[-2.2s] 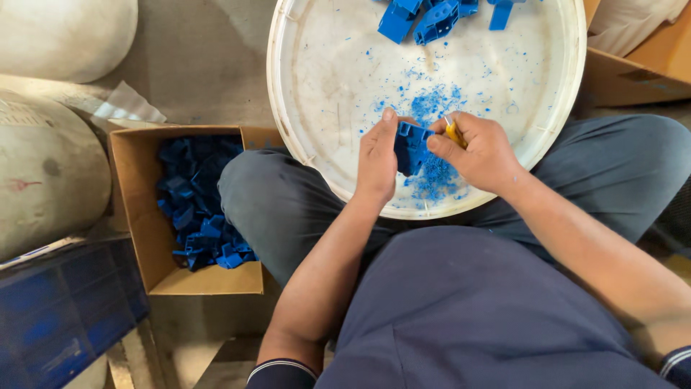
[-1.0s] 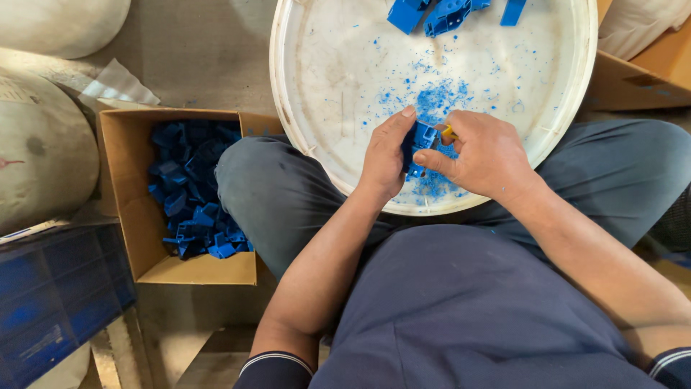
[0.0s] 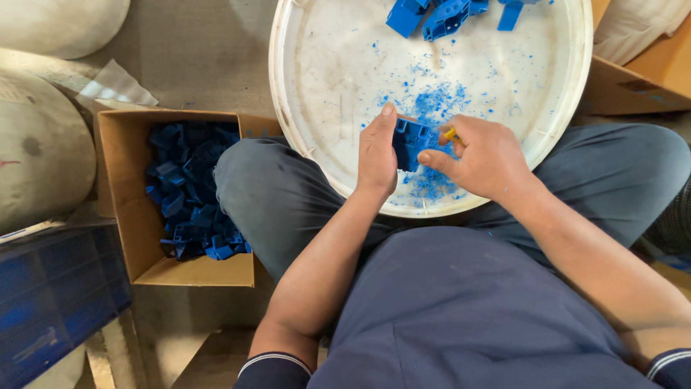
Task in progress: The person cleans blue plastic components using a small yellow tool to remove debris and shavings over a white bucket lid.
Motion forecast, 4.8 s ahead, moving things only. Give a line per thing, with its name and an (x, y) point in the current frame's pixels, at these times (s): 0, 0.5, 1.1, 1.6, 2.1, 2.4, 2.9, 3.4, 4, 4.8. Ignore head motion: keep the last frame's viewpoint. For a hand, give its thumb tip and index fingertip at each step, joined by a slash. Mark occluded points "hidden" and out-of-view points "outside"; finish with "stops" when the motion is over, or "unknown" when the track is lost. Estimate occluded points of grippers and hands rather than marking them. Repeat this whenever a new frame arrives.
blue plastic component: (410, 144) (416, 147) (419, 145) (418, 142) (417, 139) (414, 128) (422, 128) (419, 125) (414, 144) (418, 156)
left hand: (387, 109)/(409, 124) (398, 111)/(414, 126) (399, 112)/(408, 136) (402, 112)/(408, 138) (399, 111)/(406, 131) (405, 125)/(406, 120) (409, 132)/(410, 126) (409, 131)/(410, 126) (399, 112)/(414, 126) (412, 125)/(419, 121)
right hand: (421, 162)/(447, 140) (413, 165)/(448, 143) (418, 161)/(450, 147) (417, 160)/(450, 144) (416, 159)/(442, 148) (418, 154)/(447, 143) (416, 151)/(451, 143) (417, 147)/(452, 155) (419, 163)/(441, 133) (411, 183)/(428, 136)

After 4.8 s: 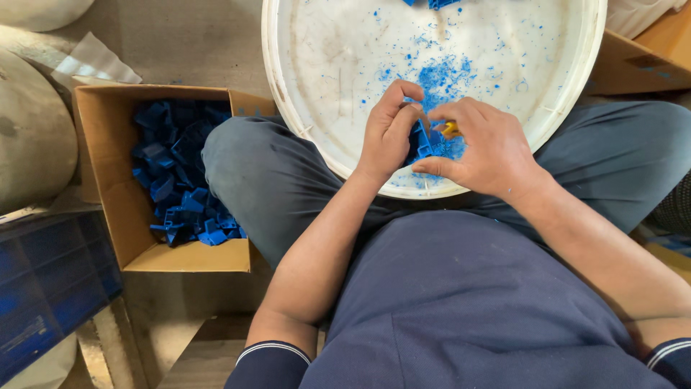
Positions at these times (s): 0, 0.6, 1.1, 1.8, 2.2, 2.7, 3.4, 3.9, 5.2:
blue plastic component: (421, 140) (415, 138) (421, 141) (420, 123) (419, 126) (418, 124) (414, 119) (412, 121) (406, 118)
small yellow knife tool: (449, 129) (447, 149) (453, 124) (446, 108) (442, 110) (443, 111) (434, 126) (437, 121) (432, 137)
left hand: (415, 107)/(422, 103) (416, 101)/(426, 91) (419, 108)/(427, 92) (413, 88)/(412, 100) (419, 91)/(417, 102) (421, 90)/(417, 100) (418, 87)/(413, 101) (416, 87)/(411, 102) (404, 84)/(400, 97)
right hand: (414, 169)/(433, 118) (418, 166)/(422, 133) (420, 171)/(442, 127) (413, 164)/(443, 110) (409, 169)/(455, 124) (407, 168)/(447, 118) (405, 156)/(440, 133) (405, 158)/(443, 128) (403, 158)/(440, 147)

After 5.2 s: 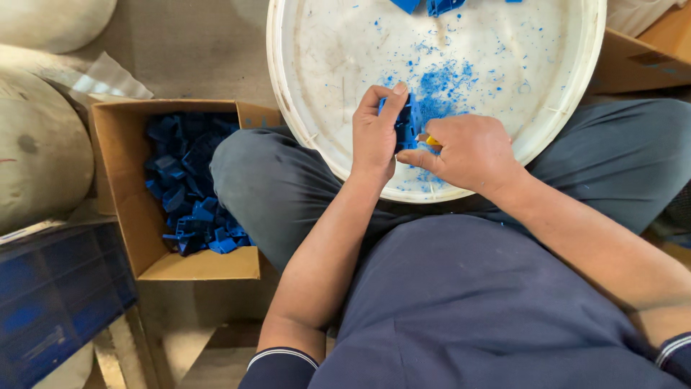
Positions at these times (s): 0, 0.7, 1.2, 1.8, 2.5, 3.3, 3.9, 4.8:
blue plastic component: (405, 123) (411, 112) (411, 111) (413, 126) (412, 119) (414, 121) (415, 124) (419, 130)
small yellow knife tool: (431, 140) (441, 123) (438, 131) (435, 99) (453, 128) (443, 122) (452, 122) (466, 127)
left hand: (401, 90)/(398, 103) (384, 92)/(391, 100) (386, 93)/(393, 102) (398, 89)/(407, 104) (392, 85)/(397, 105) (398, 86)/(399, 107) (400, 83)/(401, 108) (413, 90)/(405, 114)
right hand: (403, 161)/(440, 149) (412, 135)/(447, 138) (414, 134)/(447, 147) (426, 98)/(445, 96) (432, 150)/(444, 127) (417, 143)/(443, 125) (420, 150)/(443, 123) (418, 162)/(453, 145)

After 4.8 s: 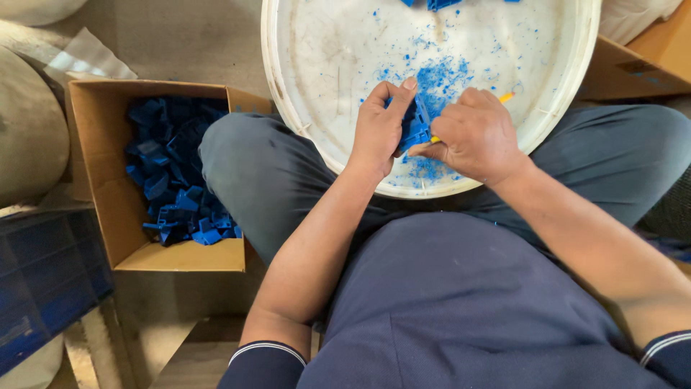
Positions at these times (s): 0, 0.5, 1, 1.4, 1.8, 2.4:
blue plastic component: (417, 124) (428, 110) (415, 114) stops
small yellow knife tool: (464, 123) (460, 122) (447, 108) (437, 107) (435, 109) (441, 108)
left hand: (412, 83)/(404, 108) (429, 79)/(428, 75) (417, 70)/(418, 61) (418, 80)/(418, 68) stops
right hand: (414, 157)/(450, 141) (433, 135)/(448, 118) (415, 154)/(439, 107) (405, 152)/(436, 115) (405, 146)/(437, 115) (408, 143)/(440, 114)

